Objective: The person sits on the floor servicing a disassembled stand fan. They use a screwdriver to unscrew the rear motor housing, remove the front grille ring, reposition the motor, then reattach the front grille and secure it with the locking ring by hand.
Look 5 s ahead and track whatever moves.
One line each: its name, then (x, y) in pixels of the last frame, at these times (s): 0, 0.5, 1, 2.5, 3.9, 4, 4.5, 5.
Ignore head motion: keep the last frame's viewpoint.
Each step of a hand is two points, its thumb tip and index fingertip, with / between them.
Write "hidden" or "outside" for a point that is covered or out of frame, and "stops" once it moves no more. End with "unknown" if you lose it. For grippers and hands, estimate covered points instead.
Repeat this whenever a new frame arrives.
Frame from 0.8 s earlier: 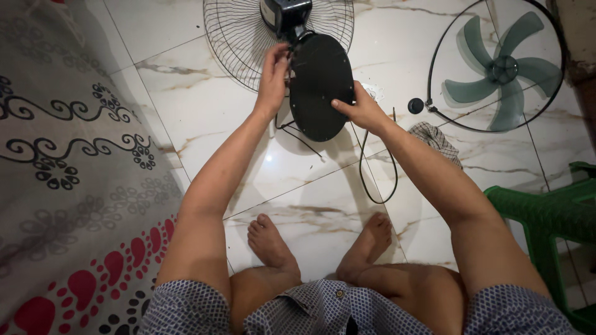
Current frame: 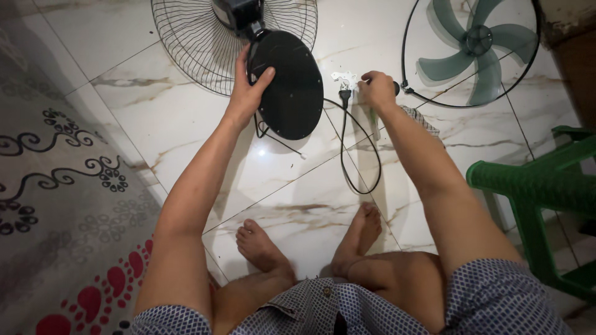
black fan body with oval base and rear grille: (283, 80) (282, 86) (283, 88) (286, 87) (294, 76) (293, 75) (295, 73) (298, 74)
gray metal mounting bracket: (344, 78) (344, 78) (344, 78) (347, 69) (375, 70) (374, 67) (346, 39) (325, 24)
left hand: (271, 70)/(250, 44) (268, 79)/(246, 54) (270, 82)/(247, 55) (275, 83)/(253, 54) (283, 69)/(260, 35) (284, 67)/(261, 31) (281, 65)/(267, 37) (283, 62)/(267, 29)
right hand: (356, 80)/(361, 75) (346, 89)/(353, 83) (350, 84)/(357, 68) (349, 78)/(351, 60) (376, 62)/(376, 40) (376, 59)/(375, 39) (352, 36)/(341, 25) (331, 25)/(320, 6)

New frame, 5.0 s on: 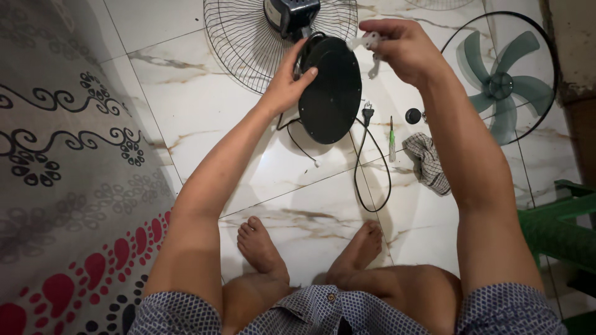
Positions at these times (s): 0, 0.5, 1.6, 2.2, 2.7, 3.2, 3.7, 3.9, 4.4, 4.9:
gray metal mounting bracket: (370, 44) (322, 46) (316, 47) (317, 46) (325, 40) stops
left hand: (316, 71)/(306, 39) (310, 73)/(307, 39) (308, 69)/(307, 40) (309, 68)/(307, 39) (307, 66)/(305, 41) (309, 66)/(308, 39) (309, 68)/(308, 39) (307, 66)/(307, 39) (304, 66)/(302, 36) (303, 70)/(301, 41)
right hand: (369, 45)/(362, 27) (329, 39)/(326, 30) (321, 43)/(320, 33) (321, 43)/(320, 33) (331, 57)/(339, 21) (330, 49)/(336, 35) (329, 45)/(337, 35) (330, 44)/(334, 32) (371, 95)/(371, 92) (352, 130)/(371, 111)

